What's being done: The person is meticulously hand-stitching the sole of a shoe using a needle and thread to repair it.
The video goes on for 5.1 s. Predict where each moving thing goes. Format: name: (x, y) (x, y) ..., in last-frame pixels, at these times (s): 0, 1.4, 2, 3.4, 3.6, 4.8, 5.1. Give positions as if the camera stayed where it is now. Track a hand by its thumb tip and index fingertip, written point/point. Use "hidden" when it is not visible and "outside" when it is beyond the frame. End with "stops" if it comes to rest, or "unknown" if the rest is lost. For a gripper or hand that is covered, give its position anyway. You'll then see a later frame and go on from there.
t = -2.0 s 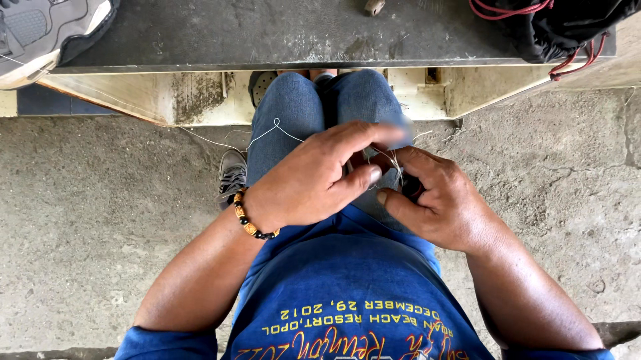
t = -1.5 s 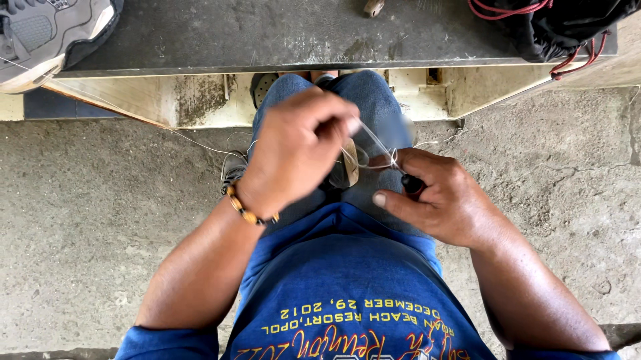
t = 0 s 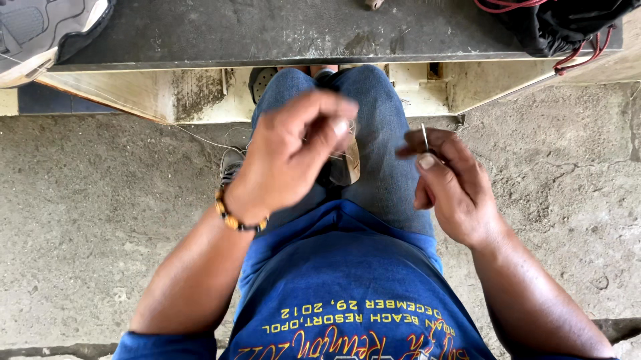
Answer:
stitching awl with black and red handle: (429, 153) (383, 172) (384, 175) (385, 170) (393, 170) (374, 167) (389, 168)
white thread: (351, 140) (346, 130) (346, 130) (292, 157) (289, 157) (298, 150) (319, 158)
left hand: (342, 122)/(351, 116) (351, 178)/(343, 169) (360, 179)/(354, 165) (341, 181)/(351, 160) (346, 174)/(350, 155) (254, 140)/(256, 124) (294, 148)/(301, 122)
right hand: (426, 155)/(410, 138) (386, 178)/(364, 166) (370, 177)/(374, 167) (368, 168)/(388, 168) (369, 167)/(400, 171) (338, 179)/(365, 163) (378, 176)/(376, 159)

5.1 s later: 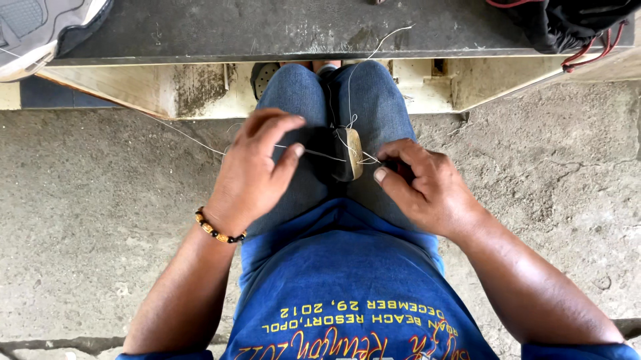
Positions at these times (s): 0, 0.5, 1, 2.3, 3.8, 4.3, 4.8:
stitching awl with black and red handle: (392, 165) (385, 151) (389, 154) (386, 165) (373, 156) (380, 154) (387, 153)
white thread: (320, 154) (364, 155) (369, 157) (365, 161) (355, 155) (340, 164) (374, 153)
left hand: (295, 144)/(302, 117) (327, 163)/(333, 142) (328, 166)/(335, 143) (347, 178)/(335, 155) (338, 151)/(343, 130) (455, 80)/(462, 40) (312, 136)/(323, 116)
right hand: (380, 173)/(378, 156) (368, 159)/(364, 143) (384, 156)/(379, 144) (377, 172)/(374, 155) (376, 155)/(369, 146) (388, 147)/(386, 145) (389, 155)/(378, 144)

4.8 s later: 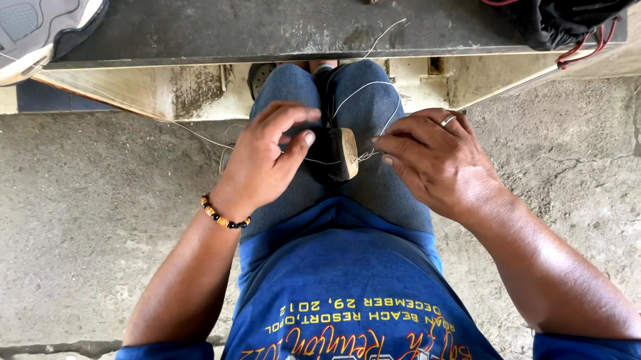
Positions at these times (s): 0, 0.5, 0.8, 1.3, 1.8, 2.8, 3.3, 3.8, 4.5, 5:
stitching awl with black and red handle: (384, 152) (394, 165) (383, 155) (377, 157) (403, 167) (435, 158) (437, 140) (503, 118) (396, 165) (391, 175)
white thread: (371, 152) (368, 154) (367, 152) (365, 154) (372, 162) (377, 155) (395, 126) (385, 143) (365, 157) (325, 159)
left hand: (309, 136)/(320, 116) (322, 147)/(334, 128) (321, 147)/(333, 129) (320, 149)/(332, 132) (325, 156)/(339, 133) (369, 147)/(373, 116) (414, 113)/(420, 106) (325, 124)/(335, 87) (335, 172)/(327, 164) (300, 155)/(279, 172)
right hand: (385, 153)/(375, 143) (389, 170)/(380, 157) (386, 161)/(377, 146) (382, 163)/(372, 150) (393, 175)/(386, 172) (402, 165)/(394, 152) (404, 141)/(412, 131) (467, 119)/(461, 113) (365, 163)/(365, 151) (361, 171)/(359, 170)

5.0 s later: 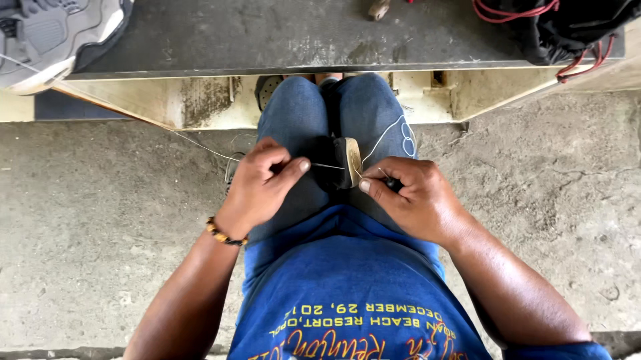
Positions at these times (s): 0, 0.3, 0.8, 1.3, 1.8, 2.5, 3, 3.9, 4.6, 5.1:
black shoe with tan sole: (348, 162) (348, 162) (345, 159) (350, 161) (351, 131) (341, 130) (342, 131) (353, 130) stops
stitching awl with black and red handle: (393, 183) (394, 180) (391, 179) (392, 173) (393, 128) (381, 137) (383, 136) (383, 132) (375, 131) (377, 131)
white thread: (329, 166) (363, 170) (360, 166) (371, 156) (368, 149) (368, 149) (368, 149) (368, 149) (278, 127) (340, 138)
left hand: (304, 162)/(283, 178) (329, 179)/(329, 172) (344, 171)/(316, 163) (359, 192)/(342, 166) (362, 160)/(338, 130) (339, 145)/(332, 135) (339, 143)/(331, 134) (352, 149)/(349, 130) (339, 148)/(343, 128) (334, 146)/(339, 126)
right hand: (364, 179)/(362, 177) (367, 177)/(365, 171) (363, 173)/(360, 173) (364, 173)/(368, 138) (365, 131)/(371, 95) (373, 144)/(357, 126) (375, 142)/(357, 126) (370, 136)/(370, 129) (366, 134)/(374, 125) (366, 134)/(378, 132)

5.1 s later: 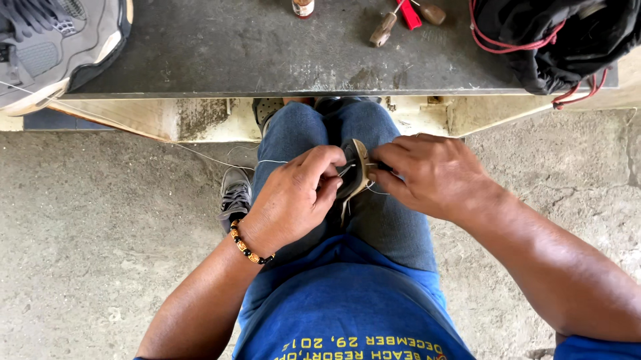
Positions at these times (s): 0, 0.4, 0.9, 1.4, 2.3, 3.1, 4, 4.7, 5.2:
black shoe with tan sole: (355, 170) (349, 170) (352, 171) (344, 168) (346, 173) hidden (351, 174) (351, 212) (344, 175)
stitching awl with black and red handle: (381, 166) (398, 159) (423, 150) (369, 167) (397, 170) (455, 222) (461, 178) (427, 172) (550, 193)
white thread: (343, 171) (373, 159) (379, 158) (297, 153) (364, 165) (405, 191) (379, 160) (397, 173) (393, 191)
left hand: (337, 180)/(342, 161) (338, 168)/(342, 151) (355, 180)/(357, 133) (246, 144)/(249, 132) (307, 166)/(306, 132) (378, 172)/(381, 169) (359, 178)/(378, 153) (400, 167)/(415, 155) (320, 165)/(337, 146)
right hand: (370, 169)/(381, 166) (367, 167)/(410, 156) (398, 150)/(402, 156) (338, 184)/(361, 164) (386, 168)/(381, 153) (449, 243)/(427, 207) (417, 178)/(411, 163) (402, 176)/(393, 175) (498, 182)/(507, 176)

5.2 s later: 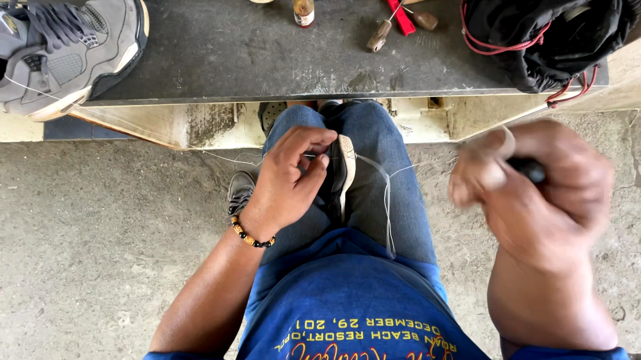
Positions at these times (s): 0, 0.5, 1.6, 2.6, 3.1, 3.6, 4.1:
stitching awl with black and red handle: (524, 168) (382, 173) (382, 166) (393, 165) (415, 137) (383, 176) (386, 178)
white thread: (387, 178) (362, 168) (357, 176) (360, 171) (365, 167) (362, 173) (362, 173)
left hand: (319, 159)/(335, 140) (333, 167)/(333, 154) (319, 190)/(341, 158) (337, 166)/(319, 160) (292, 144)/(279, 126) (340, 180)/(340, 163) (339, 174)/(339, 159)
right hand: (479, 161)/(486, 155) (353, 170)/(360, 149) (366, 168)/(365, 169) (384, 155)/(382, 165) (404, 142)/(400, 141) (379, 182)/(364, 163) (376, 178)/(358, 161)

